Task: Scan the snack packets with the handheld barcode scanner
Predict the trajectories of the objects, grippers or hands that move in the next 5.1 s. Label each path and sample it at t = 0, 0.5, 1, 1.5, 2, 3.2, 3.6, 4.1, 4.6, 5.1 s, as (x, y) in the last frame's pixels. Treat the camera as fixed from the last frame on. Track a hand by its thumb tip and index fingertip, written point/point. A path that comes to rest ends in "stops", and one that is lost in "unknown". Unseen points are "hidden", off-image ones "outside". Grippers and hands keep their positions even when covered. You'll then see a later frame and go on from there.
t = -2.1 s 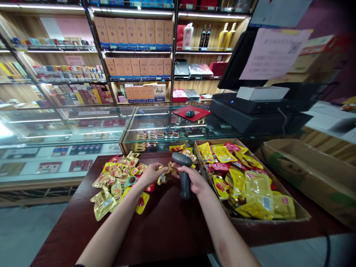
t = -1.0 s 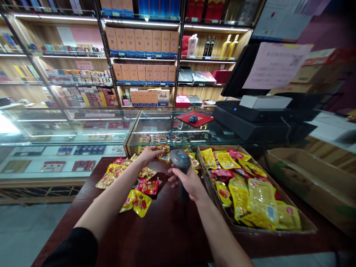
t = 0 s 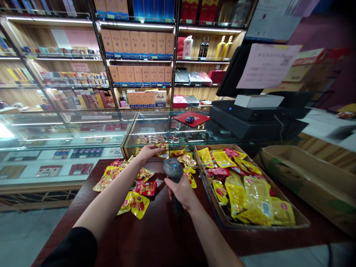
handheld barcode scanner: (175, 180) (174, 181) (229, 182) (265, 189) (189, 181) (180, 183) (175, 186) stops
gold foil snack packet: (163, 151) (163, 151) (204, 161) (236, 174) stops
gold foil snack packet: (144, 175) (144, 175) (144, 175) (144, 175) hidden (163, 158) (164, 157) (164, 159) stops
left hand: (164, 149)/(162, 149) (164, 150)/(162, 150) (209, 159)/(204, 162) (238, 163)/(232, 157) (161, 172)/(159, 166) (166, 157)/(165, 156) (166, 155)/(163, 153) (168, 157)/(163, 156) stops
right hand: (164, 178)/(167, 182) (164, 178)/(167, 182) (220, 174)/(216, 177) (258, 178)/(252, 179) (182, 175)/(182, 175) (175, 179)/(175, 179) (170, 185)/(171, 184) stops

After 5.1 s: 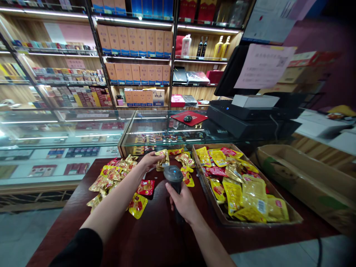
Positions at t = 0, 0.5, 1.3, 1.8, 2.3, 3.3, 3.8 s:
handheld barcode scanner: (175, 186) (175, 186) (228, 181) (323, 201) (260, 194) (174, 185) (180, 185)
gold foil snack packet: (162, 159) (162, 160) (202, 158) (251, 167) (236, 172) stops
red snack packet: (145, 187) (145, 187) hidden hidden hidden (147, 189) (148, 163)
left hand: (165, 157)/(160, 156) (166, 157)/(160, 156) (209, 153)/(202, 152) (270, 162)/(257, 158) (241, 155)/(230, 149) (146, 195)/(149, 183) (148, 158)/(149, 159)
right hand: (168, 184)/(170, 183) (169, 185)/(170, 185) (221, 173)/(218, 175) (311, 185)/(303, 192) unknown

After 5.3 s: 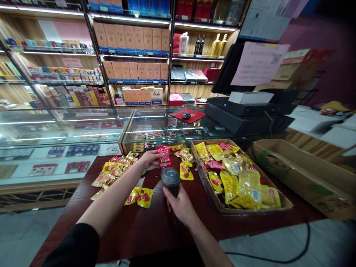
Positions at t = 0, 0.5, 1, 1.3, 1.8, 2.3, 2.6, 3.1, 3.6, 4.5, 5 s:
handheld barcode scanner: (172, 188) (172, 187) (172, 187) (172, 187) (172, 186) (183, 187) (239, 190) (313, 206) (286, 193) (162, 184) (166, 185)
red snack packet: (164, 156) (163, 157) (163, 157) (163, 156) (163, 156) (164, 157) (185, 153) (234, 166) (244, 182) stops
left hand: (166, 155)/(164, 154) (165, 155)/(164, 154) (165, 156)/(164, 154) (165, 156)/(164, 154) (165, 155)/(164, 154) (167, 154)/(165, 153) (187, 151)/(186, 150) (238, 154)/(233, 153) (218, 149)/(215, 147) (141, 193)/(144, 184) (141, 201)/(147, 190)
right hand: (166, 188)/(168, 188) (166, 187)/(168, 188) (165, 186)/(168, 188) (166, 187)/(169, 187) (166, 187)/(168, 187) (176, 183)/(177, 186) (237, 179)/(227, 180) (306, 190)/(291, 190) (282, 179)/(270, 180) (158, 176)/(155, 180) (161, 176)/(159, 182)

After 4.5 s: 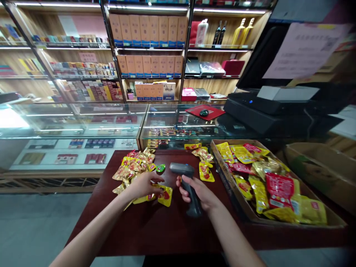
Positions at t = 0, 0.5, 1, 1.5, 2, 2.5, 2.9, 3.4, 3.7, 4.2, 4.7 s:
handheld barcode scanner: (188, 185) (192, 187) (210, 185) (212, 188) (205, 190) (206, 190) (208, 189) (207, 189) (207, 189) (244, 190) outside
yellow snack packet: (164, 196) (167, 193) (175, 162) (189, 153) (189, 154) (188, 154) (189, 155) (188, 155) (188, 154) (205, 157) (276, 156)
left hand: (162, 192)/(164, 182) (162, 200)/(167, 189) (178, 160)/(177, 159) (192, 153)/(190, 152) (192, 154)/(190, 152) (190, 155)/(188, 153) (191, 155)/(188, 153) (190, 155)/(188, 153) (190, 155)/(188, 153) (203, 157)/(202, 156) (267, 154)/(262, 153)
right hand: (183, 176)/(179, 181) (187, 178)/(183, 182) (204, 175)/(201, 182) (205, 181)/(205, 185) (200, 185)/(198, 185) (201, 185)/(197, 185) (202, 184)/(199, 186) (201, 184)/(199, 186) (201, 184)/(199, 185) (238, 179)/(232, 181) outside/(349, 185)

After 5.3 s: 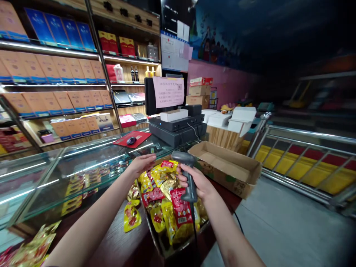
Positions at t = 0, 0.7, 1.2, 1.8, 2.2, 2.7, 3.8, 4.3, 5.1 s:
handheld barcode scanner: (187, 172) (127, 226) (124, 227) (116, 235) (112, 238) (116, 221) (100, 256) (98, 259) (102, 255)
yellow snack packet: (132, 217) (132, 217) (126, 218) (86, 224) (81, 241) (88, 245) (94, 210) (93, 211) (92, 212)
left hand: (157, 158)/(155, 156) (117, 204)/(118, 199) (125, 213)/(125, 205) (86, 212)/(99, 209) (87, 223)/(102, 229) (79, 222)/(96, 252) (96, 207)/(99, 204) unknown
right hand: (181, 166)/(180, 169) (117, 220)/(122, 218) (115, 220)/(121, 219) (105, 229)/(112, 227) (98, 234)/(107, 231) (102, 228)/(111, 218) (82, 262)/(95, 250) (80, 264)/(93, 252) (85, 256)/(99, 245)

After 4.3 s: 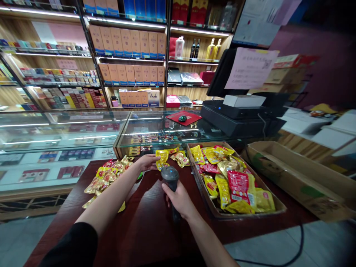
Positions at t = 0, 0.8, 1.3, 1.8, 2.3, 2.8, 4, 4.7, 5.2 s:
handheld barcode scanner: (171, 188) (178, 186) (242, 166) (273, 161) (247, 162) (182, 178) (175, 201) (181, 205) (177, 207)
yellow snack packet: (163, 159) (163, 159) (202, 154) (242, 150) (221, 154) hidden hidden hidden hidden
small green snack pack: (140, 177) (140, 177) (140, 177) (140, 177) (140, 177) (140, 177) (147, 185) (154, 209) (154, 209)
gold foil snack packet: hidden hidden hidden hidden hidden hidden (138, 176) (153, 185) (153, 185)
right hand: (163, 184)/(166, 183) (171, 180)/(173, 180) (236, 158)/(233, 158) (266, 151)/(265, 153) (239, 153)/(239, 154) (176, 169)/(176, 170) (169, 190)/(169, 192) (175, 195)/(174, 196) (171, 196)/(170, 198)

